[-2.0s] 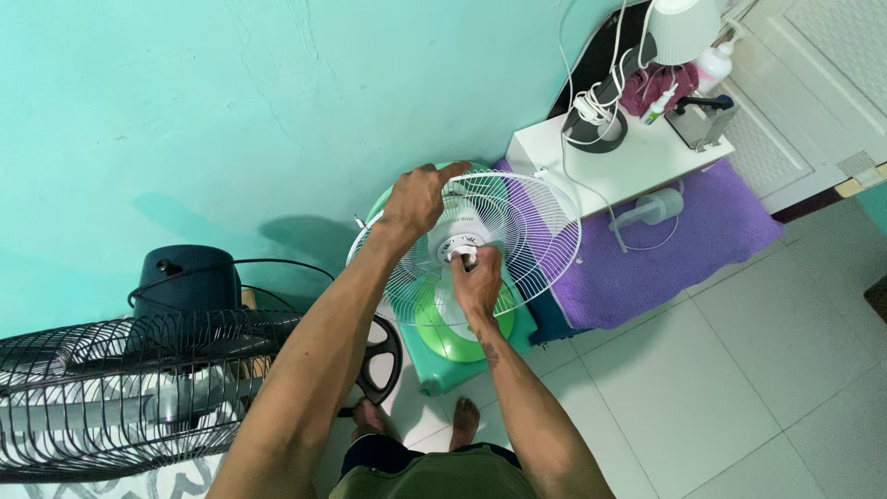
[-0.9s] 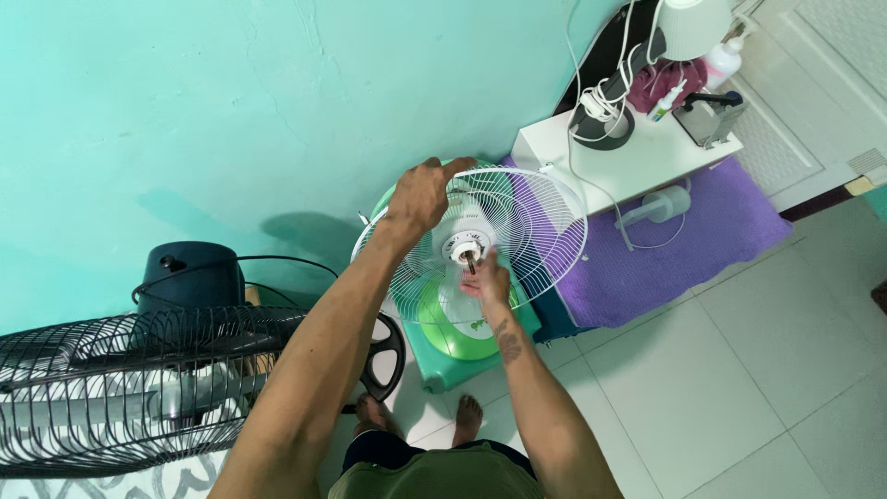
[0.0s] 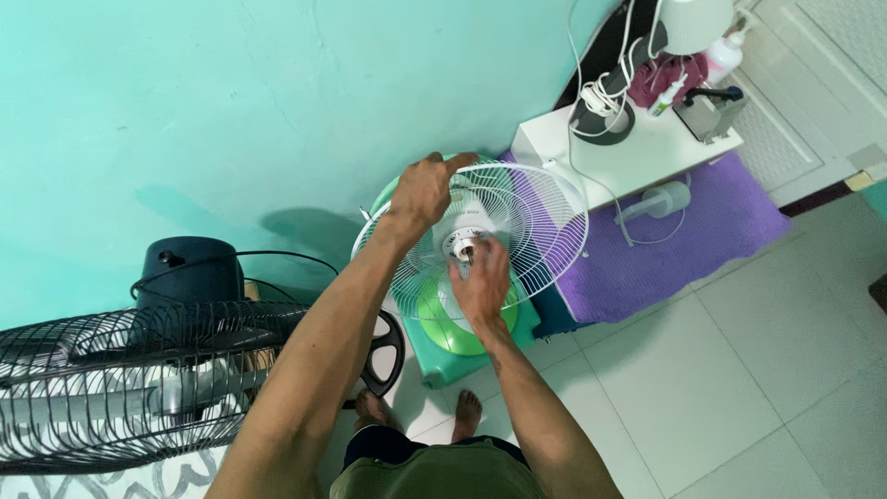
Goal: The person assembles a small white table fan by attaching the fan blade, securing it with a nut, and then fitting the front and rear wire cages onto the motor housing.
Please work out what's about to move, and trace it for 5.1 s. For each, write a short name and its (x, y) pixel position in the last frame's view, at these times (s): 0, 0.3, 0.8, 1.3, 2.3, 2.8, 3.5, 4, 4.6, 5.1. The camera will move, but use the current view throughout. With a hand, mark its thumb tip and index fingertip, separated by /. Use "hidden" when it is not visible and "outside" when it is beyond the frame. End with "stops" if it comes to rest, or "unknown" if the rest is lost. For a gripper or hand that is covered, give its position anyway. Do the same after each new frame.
right hand: (452, 265)/(475, 242) (452, 254)/(481, 246) (450, 262)/(468, 238) (482, 231)/(492, 235) (456, 245)/(481, 244) (451, 255)/(479, 240) (453, 246)/(485, 241) (474, 234)/(482, 251) (473, 235)/(475, 249) (483, 247)/(462, 263)

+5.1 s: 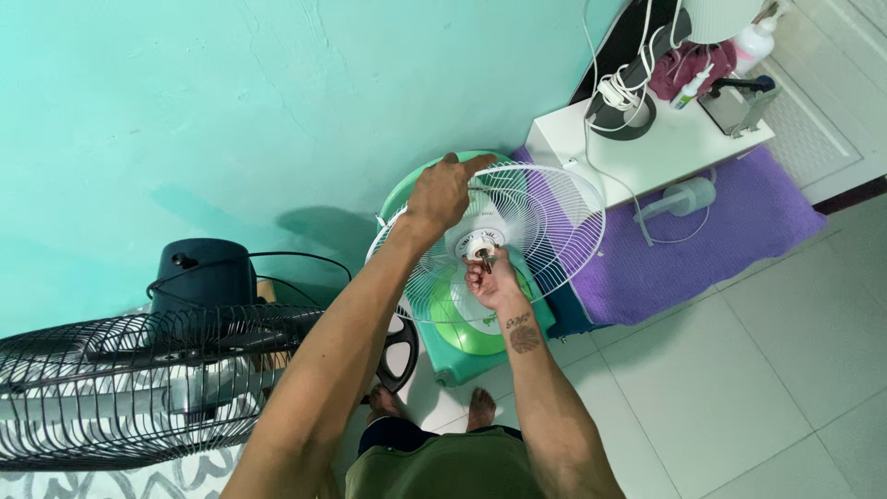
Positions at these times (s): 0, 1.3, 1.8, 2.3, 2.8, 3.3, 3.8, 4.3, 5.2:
left hand: (462, 192)/(491, 152) (459, 199)/(485, 158) (466, 231)/(479, 179) (302, 438)/(278, 411) outside outside outside outside outside
right hand: (495, 248)/(473, 263) (487, 241)/(475, 268) (475, 249)/(469, 271) (355, 302)/(358, 299) outside outside outside outside outside

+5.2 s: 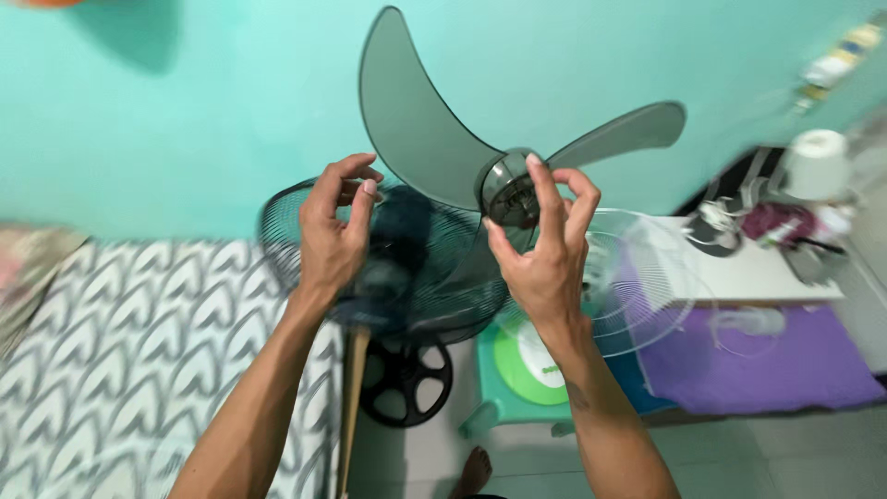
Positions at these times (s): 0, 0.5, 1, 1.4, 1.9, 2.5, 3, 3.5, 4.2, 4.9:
translucent grey three-blade fan propeller: (514, 190) (658, 168) (656, 153) (692, 169) (721, 216) (696, 210) (683, 226) (692, 237) (701, 234) (569, 275)
left hand: (371, 183)/(371, 157) (551, 169)/(548, 154) (561, 199)/(562, 187) (577, 206)/(580, 199) (560, 235)/(547, 219) (552, 271)/(547, 279) (558, 269)/(566, 274) (563, 270)/(567, 276) (579, 314)/(576, 317) (581, 154)/(571, 164)
right hand: (491, 222)/(531, 159) (618, 198)/(675, 143) (621, 186)/(667, 123) (671, 195)/(718, 156) (766, 237)/(721, 186) (740, 229)/(689, 178) (725, 240)/(679, 195) (737, 253)/(690, 204) (748, 241)/(704, 202) (552, 284)/(588, 261)

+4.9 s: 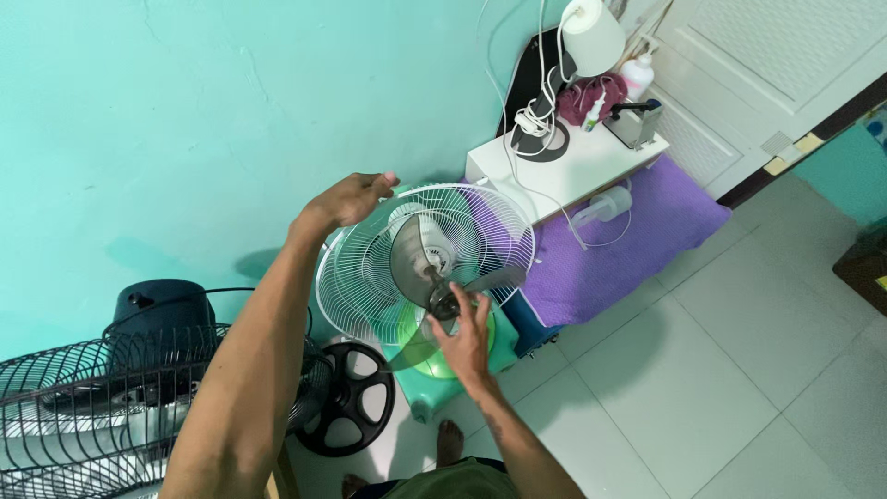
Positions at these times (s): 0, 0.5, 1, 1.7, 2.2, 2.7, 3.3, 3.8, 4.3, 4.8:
left hand: (395, 178)/(394, 184) (421, 189)/(429, 183) (418, 187)/(426, 182) (429, 208)/(431, 199) (430, 216)/(429, 207) (414, 202)/(406, 183) outside outside outside outside
right hand: (430, 319)/(454, 282) (430, 305)/(459, 276) (427, 303)/(459, 274) (425, 301)/(452, 269) (423, 304)/(448, 272) (425, 315)/(454, 280) outside outside outside outside

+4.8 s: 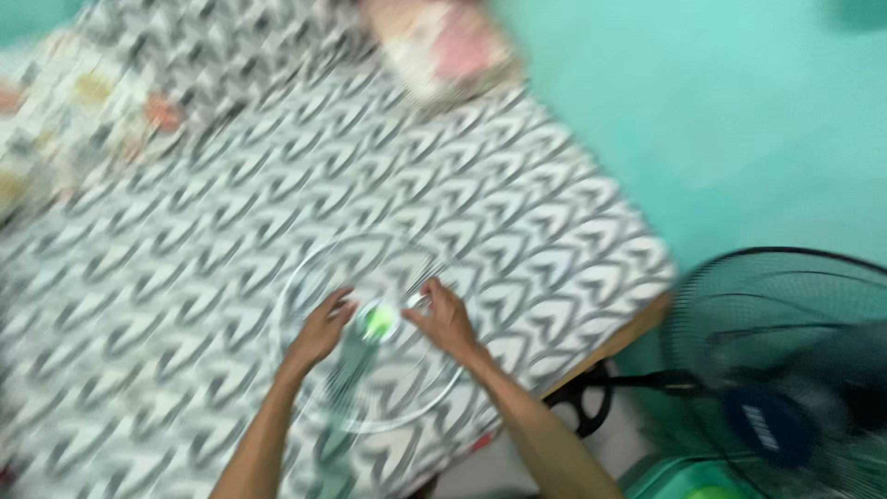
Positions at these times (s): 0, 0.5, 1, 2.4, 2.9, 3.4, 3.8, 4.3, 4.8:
white blade cap nut: (417, 301) (846, 350) outside outside outside outside outside outside outside
left hand: (352, 304)/(350, 288) (672, 239)/(675, 206) outside outside outside outside outside outside outside
right hand: (403, 315)/(422, 297) (769, 334)/(800, 291) outside outside outside outside outside outside outside

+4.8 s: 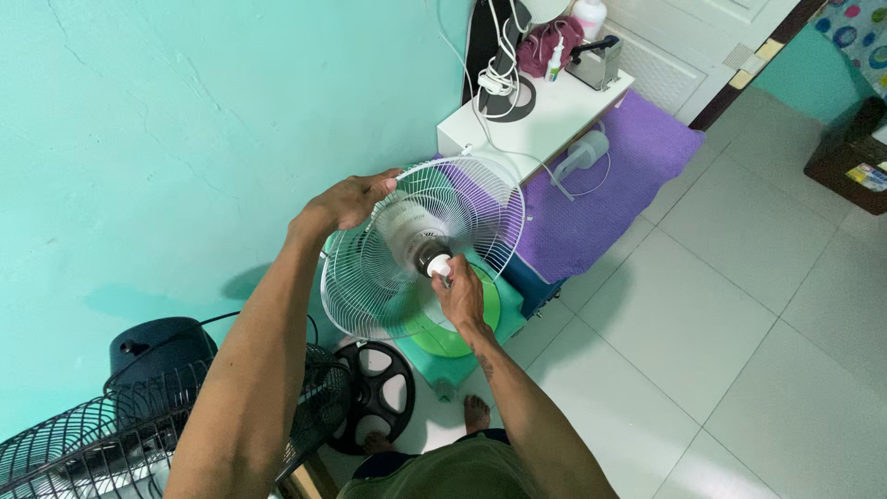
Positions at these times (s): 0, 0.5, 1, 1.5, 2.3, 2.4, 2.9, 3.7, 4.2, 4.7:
left hand: (396, 180)/(396, 172) (398, 179)/(400, 170) (399, 179)/(398, 170) (404, 177)/(392, 148) (436, 172)/(443, 145) (424, 183)/(431, 162) (377, 267)/(381, 270) (522, 268)/(515, 240) (395, 272)/(386, 270) (393, 232)/(391, 231)

